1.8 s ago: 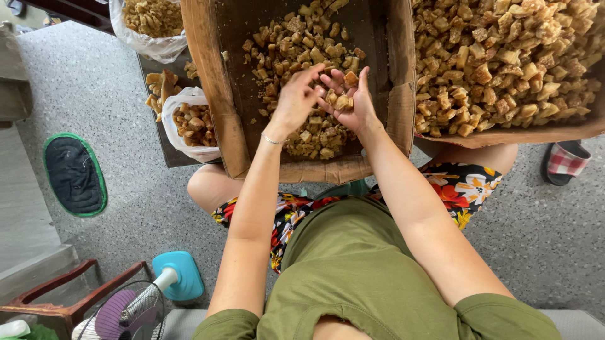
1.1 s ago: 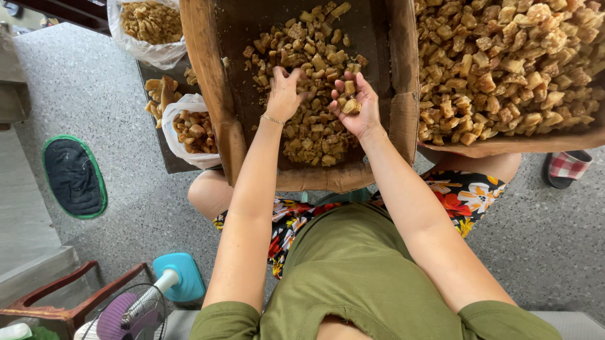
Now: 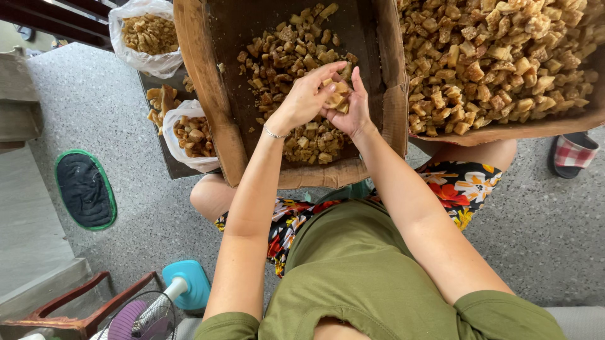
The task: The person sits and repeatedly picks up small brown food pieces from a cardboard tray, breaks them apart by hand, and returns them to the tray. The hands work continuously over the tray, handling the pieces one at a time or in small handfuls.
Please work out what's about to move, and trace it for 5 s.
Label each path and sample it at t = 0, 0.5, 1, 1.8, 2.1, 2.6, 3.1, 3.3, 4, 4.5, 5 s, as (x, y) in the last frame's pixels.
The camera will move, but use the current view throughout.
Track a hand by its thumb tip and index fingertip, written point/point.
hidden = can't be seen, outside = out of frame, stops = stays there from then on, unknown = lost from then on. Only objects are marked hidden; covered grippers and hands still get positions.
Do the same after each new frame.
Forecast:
handful of fried brown food pieces: (337, 95) (354, 90) (353, 89) (334, 93) (337, 93) (342, 89) (525, 31) (523, 36) hidden hidden hidden
left hand: (329, 85)/(340, 62) (284, 70)/(285, 54) (305, 86)/(305, 63) (332, 102)/(339, 71) (328, 107)/(338, 62) (268, 95)/(263, 81) (261, 113)/(258, 106) (267, 113)/(263, 106) (304, 120)/(300, 94) (311, 114)/(299, 88) (312, 107)/(304, 78)
right hand: (358, 67)/(327, 70) (369, 67)/(358, 66) (371, 68)/(359, 67) (351, 69)/(323, 72) (353, 68)/(326, 71) (358, 62)/(337, 65) (551, 9)/(549, 0) (543, 4)/outside (325, 119)/(331, 102) (328, 115)/(324, 95) (324, 103)/(323, 96)

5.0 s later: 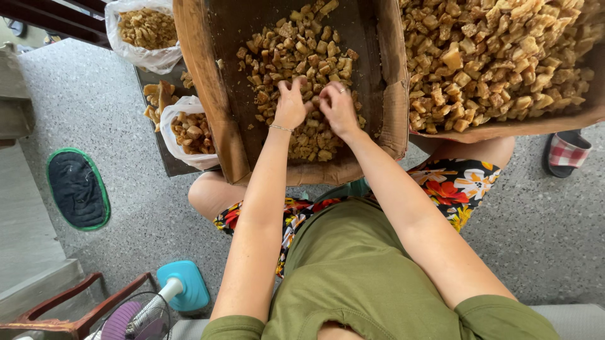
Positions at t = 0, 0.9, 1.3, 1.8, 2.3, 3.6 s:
handful of fried brown food pieces: hidden (334, 83) (337, 89) (339, 89) (338, 91) (361, 81)
left hand: (312, 105)/(304, 76) (325, 80)/(332, 63) (313, 90)/(332, 69) (337, 99)/(329, 85) (333, 103)/(329, 78) (316, 116)/(323, 104)
right hand: (324, 101)/(323, 95) (360, 60)/(323, 57) (357, 67)/(330, 58) (353, 70)/(329, 63) (355, 67)/(331, 67) (389, 61)/(367, 58)

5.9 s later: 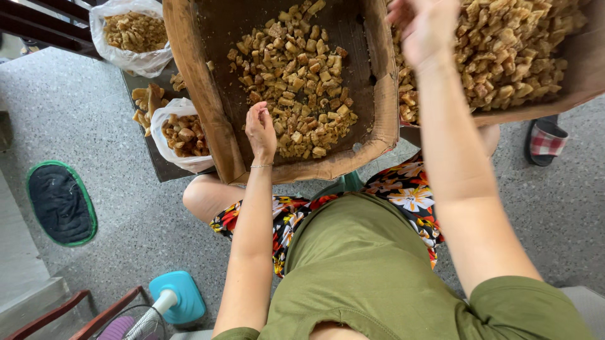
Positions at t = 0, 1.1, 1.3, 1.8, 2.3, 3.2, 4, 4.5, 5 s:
handful of fried brown food pieces: hidden (342, 70) (341, 64) (344, 72) (332, 80) (348, 74) (332, 80) (442, 22) hidden
left hand: (265, 111)/(264, 104) (312, 91)/(321, 68) (316, 89)/(317, 72) (309, 89)/(311, 80) (296, 62)/(299, 50) (307, 72)/(311, 61) (286, 87)/(285, 73) (274, 109)/(274, 100) (272, 110)/(272, 101)
right hand: outside (339, 74)/(340, 66) (351, 61)/(347, 51) (350, 53)/(345, 55) (348, 54)/(325, 60) (371, 50)/(352, 49) (337, 56)/(326, 61) outside/(448, 4) unknown

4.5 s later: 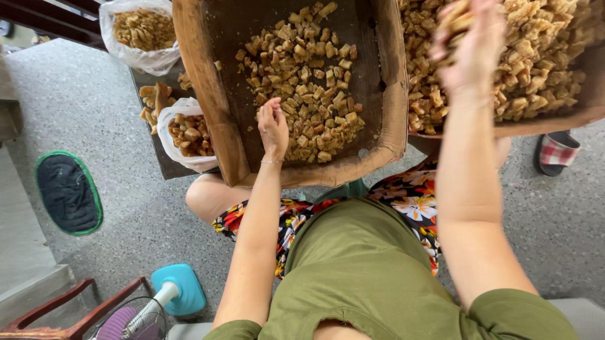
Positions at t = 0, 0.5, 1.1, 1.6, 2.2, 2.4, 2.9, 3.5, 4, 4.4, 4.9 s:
handful of fried brown food pieces: hidden hidden hidden hidden (294, 123) (292, 123) (278, 125) (291, 123) (282, 128) (282, 127) (287, 124)
left hand: (278, 109)/(278, 100) (277, 109)/(276, 100) (286, 121)/(284, 114) (291, 118)/(290, 113) (273, 111)/(294, 106) (279, 112)/(289, 108) (264, 117)/(271, 115) (269, 114)/(282, 111) (262, 116)/(272, 112) (263, 116)/(272, 113) (265, 113)/(278, 106)

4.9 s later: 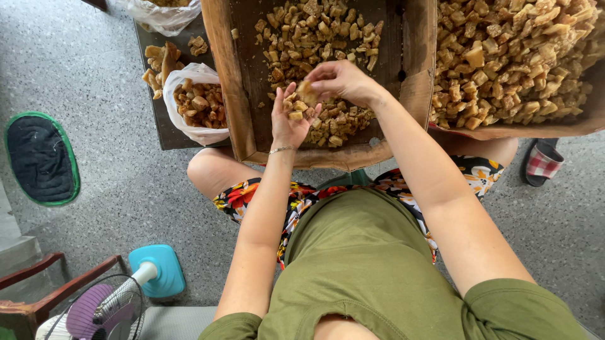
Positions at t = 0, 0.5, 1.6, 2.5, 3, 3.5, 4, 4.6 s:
handful of fried brown food pieces: (299, 106) (295, 107) (304, 93) (333, 89) (342, 83) hidden hidden hidden
left hand: (278, 91)/(292, 85) (282, 93)/(289, 88) (284, 79)/(299, 72) (316, 80)/(326, 69) (300, 82)/(312, 74) (308, 72)/(319, 75) (243, 76)/(242, 71) (283, 88)/(271, 74)
right hand: (315, 83)/(312, 81) (390, 27)/(390, 12) (315, 90)/(309, 79) (351, 67)/(328, 61) (361, 63)/(348, 57) unknown

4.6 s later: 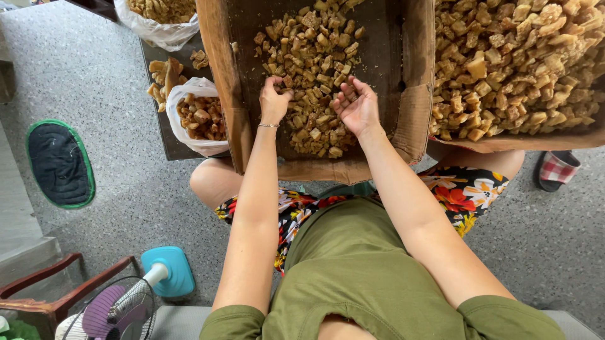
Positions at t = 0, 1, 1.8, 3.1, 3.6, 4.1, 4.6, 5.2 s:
handful of fried brown food pieces: hidden (354, 93) (338, 92) (356, 85) (351, 94) (357, 88) (358, 90) (353, 90)
left hand: (291, 93)/(278, 79) (309, 89)/(319, 76) (330, 85)/(333, 78) (319, 75)/(321, 59) (356, 82)/(361, 64) (313, 134)/(326, 111) (321, 123)/(324, 110) (333, 85)/(349, 64)
right hand: (356, 81)/(352, 79) (368, 70)/(355, 75) (362, 70)/(341, 71) (374, 70)/(358, 66) (373, 70)/(346, 70) (374, 72)/(358, 65) (369, 72)/(361, 62) (373, 70)/(345, 63)

